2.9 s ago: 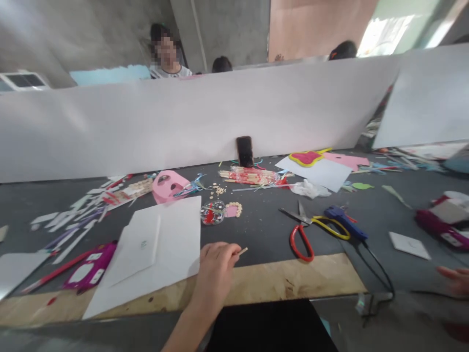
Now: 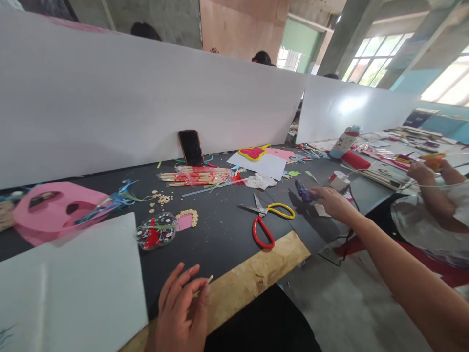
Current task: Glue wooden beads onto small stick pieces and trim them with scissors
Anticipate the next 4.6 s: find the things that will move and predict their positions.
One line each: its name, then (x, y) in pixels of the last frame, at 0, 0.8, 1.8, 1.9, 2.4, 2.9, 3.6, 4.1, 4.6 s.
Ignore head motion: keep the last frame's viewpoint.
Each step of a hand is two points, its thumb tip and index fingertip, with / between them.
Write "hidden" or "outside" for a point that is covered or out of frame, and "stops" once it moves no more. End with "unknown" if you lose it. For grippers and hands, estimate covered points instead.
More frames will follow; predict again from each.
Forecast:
scissors with red and yellow handles: (263, 212) (265, 219) (255, 268) (254, 272) (254, 281) (253, 279) (258, 282) (257, 284) (256, 279)
blue hot glue gun: (309, 195) (314, 204) stops
small wooden stick piece: (210, 280) (210, 277) (221, 266) (223, 265) (217, 281) (217, 282) (223, 285) (221, 283) (222, 288)
left hand: (204, 288)/(206, 282) (206, 286)/(208, 281) (219, 269)/(224, 269) (225, 269)/(229, 268) (231, 274)/(233, 273) (231, 275)/(234, 275) (234, 274)/(239, 282) (233, 274)/(234, 273) (227, 279)/(240, 288)
right hand: (311, 199)/(309, 190) (268, 226)/(268, 211) (264, 292)/(251, 251) (264, 295)/(250, 254) (264, 301)/(249, 264) (263, 300)/(250, 262) (260, 303)/(256, 273) (259, 303)/(259, 289) (256, 307)/(254, 262)

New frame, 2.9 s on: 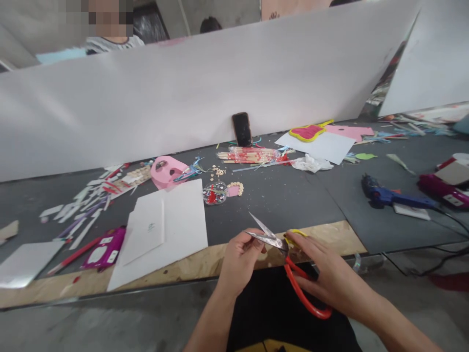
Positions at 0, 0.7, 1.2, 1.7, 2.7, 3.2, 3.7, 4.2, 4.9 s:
left hand: (264, 236)/(268, 239) (267, 235)/(271, 244) (266, 235)/(268, 237) (261, 238)/(271, 249) (267, 238)/(272, 250) (262, 239)/(269, 251) (267, 239)/(272, 248) (267, 237)/(269, 238) (260, 238)/(268, 239)
right hand: (293, 270)/(285, 235) (290, 270)/(290, 245) (288, 268)/(291, 259) (286, 272)/(289, 236) (289, 269)/(292, 251) (288, 267)/(291, 239) (288, 265)/(290, 243) (284, 259)/(294, 259) (286, 266)/(289, 239)

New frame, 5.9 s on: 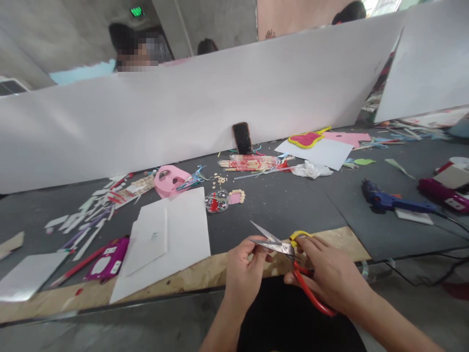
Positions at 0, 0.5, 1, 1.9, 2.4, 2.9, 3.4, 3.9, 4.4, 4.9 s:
scissors with red and yellow handles: (290, 250) (289, 250) (289, 249) (289, 248) (290, 250) (289, 248) (287, 239) (288, 245) (289, 243) (287, 240)
small wooden stick piece: (256, 246) (260, 243) (257, 246) (260, 243) (258, 247) (265, 236) (257, 231) (259, 238) (265, 228) (258, 227)
left hand: (266, 242)/(271, 245) (267, 241)/(271, 244) (266, 241)/(271, 246) (267, 240)/(271, 245) (270, 242)/(274, 246) (266, 237)/(275, 244) (262, 229)/(267, 241) (270, 237)/(272, 254) (266, 231)/(272, 238) (262, 227)/(265, 233)
right hand: (292, 267)/(293, 245) (290, 264)/(297, 258) (288, 280)/(294, 250) (291, 261)/(294, 250) (290, 264)/(292, 251) (290, 253)/(295, 255) (287, 249)/(291, 240) (287, 255)/(291, 248) (287, 248)/(298, 256) (289, 249)/(295, 244)

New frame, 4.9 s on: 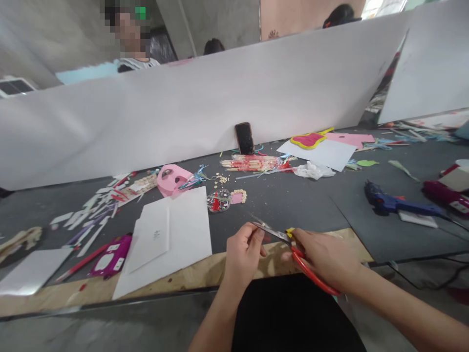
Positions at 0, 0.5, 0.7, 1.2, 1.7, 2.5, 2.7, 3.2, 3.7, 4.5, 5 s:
scissors with red and yellow handles: (288, 241) (287, 240) (288, 241) (287, 243) (286, 241) (288, 246) (287, 244) (285, 241) (288, 244) (286, 243) (303, 208)
small wooden stick piece: (259, 228) (257, 233) (258, 233) (262, 233) (257, 234) (265, 231) (265, 229) (260, 229) (259, 236) (275, 237) (240, 225)
left hand: (263, 227)/(266, 234) (266, 230)/(271, 238) (266, 230)/(271, 240) (266, 231)/(273, 244) (263, 232)/(268, 238) (266, 234)/(274, 243) (266, 234)/(274, 245) (264, 230)/(271, 241) (269, 233)/(274, 250) (275, 235)/(278, 254) (243, 225)/(247, 232)
right hand: (290, 250)/(296, 245) (288, 259)/(291, 243) (291, 258)/(292, 244) (289, 246)/(295, 248) (284, 260)/(291, 244) (287, 250)/(294, 251) (284, 251)/(297, 259) (287, 255)/(293, 250) (284, 263)/(293, 251) (283, 247)/(295, 260) (298, 214)/(313, 216)

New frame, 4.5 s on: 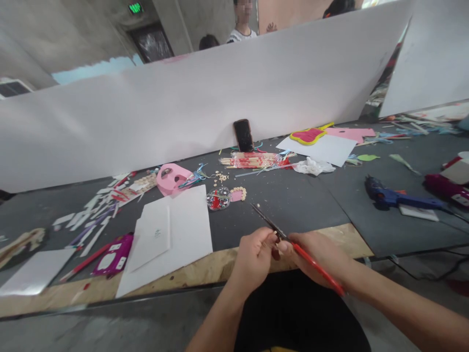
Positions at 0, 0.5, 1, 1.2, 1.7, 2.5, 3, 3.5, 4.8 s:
scissors with red and yellow handles: (287, 240) (303, 204) (300, 198) (299, 196) (299, 196) (299, 196) (301, 197) (341, 185) (290, 239)
small wooden stick piece: (276, 234) (240, 223) (236, 231) (239, 236) (237, 236) (236, 232) (241, 236) (246, 225) (261, 225)
left hand: (275, 231)/(278, 250) (243, 222)/(247, 229) (236, 233)/(240, 237) (237, 238)/(243, 240) (235, 236)/(242, 242) (232, 238)/(241, 230) (238, 239)/(241, 240) (247, 227)/(250, 227) (270, 225)/(271, 230)
right hand: (283, 243)/(296, 256) (298, 210)/(314, 212) unknown

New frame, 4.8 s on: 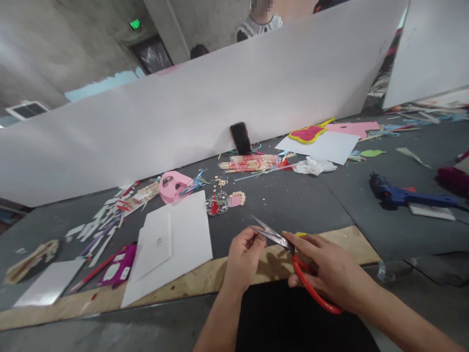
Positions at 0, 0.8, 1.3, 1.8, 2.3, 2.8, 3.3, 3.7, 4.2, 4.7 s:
small wooden stick piece: (257, 232) (256, 232) (256, 233) (258, 238) (261, 238) stops
left hand: (265, 231)/(268, 236) (263, 232)/(265, 232) (262, 232)/(266, 233) (266, 235)/(270, 238) (265, 238)/(269, 236) (266, 241)/(271, 240) (270, 238)/(275, 240) (266, 237)/(272, 240) (270, 238)/(275, 243) (268, 236)/(274, 244)
right hand: (290, 275)/(282, 233) (294, 256)/(280, 234) (290, 263)/(297, 246) (290, 260)/(295, 244) (292, 258)/(299, 250) (295, 260)/(296, 240) (294, 257)/(301, 253) (298, 259)/(299, 243) (291, 255)/(304, 253) (291, 261)/(299, 245)

